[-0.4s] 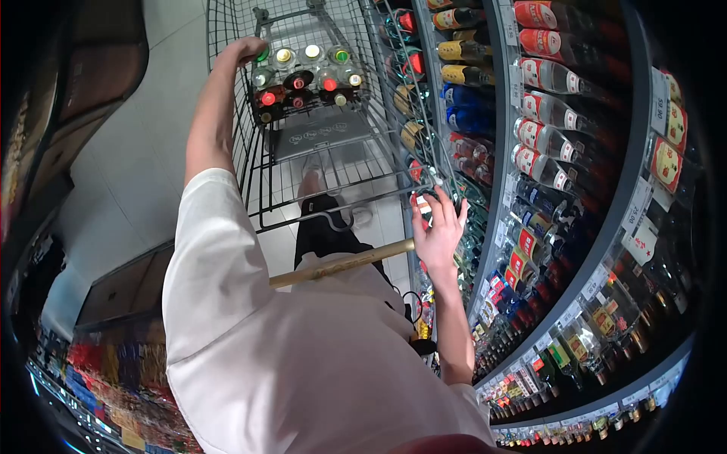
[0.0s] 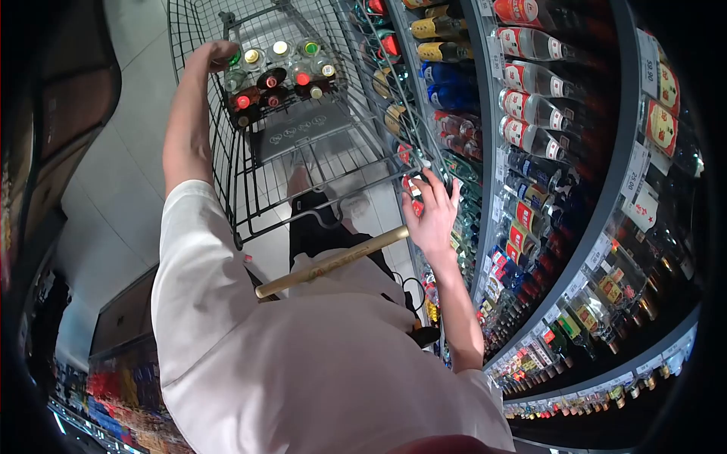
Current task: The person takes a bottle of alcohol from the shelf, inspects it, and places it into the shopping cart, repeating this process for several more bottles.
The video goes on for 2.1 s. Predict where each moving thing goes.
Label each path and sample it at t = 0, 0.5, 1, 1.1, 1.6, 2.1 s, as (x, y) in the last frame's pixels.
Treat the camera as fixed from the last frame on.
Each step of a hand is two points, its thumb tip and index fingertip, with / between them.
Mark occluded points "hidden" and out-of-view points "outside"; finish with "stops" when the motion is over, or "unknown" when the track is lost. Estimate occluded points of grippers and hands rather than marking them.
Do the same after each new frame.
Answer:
left hand: (234, 50)/(226, 57) (234, 45)/(228, 51) (228, 35)/(220, 29) (231, 20)/(221, 9) (455, 175)/(463, 137) (370, 226)/(371, 207)
right hand: (408, 197)/(417, 182) (408, 197)/(418, 184) (411, 203)/(421, 191) (412, 203)/(422, 191) (469, 266)/(480, 248) (519, 341)/(525, 338)

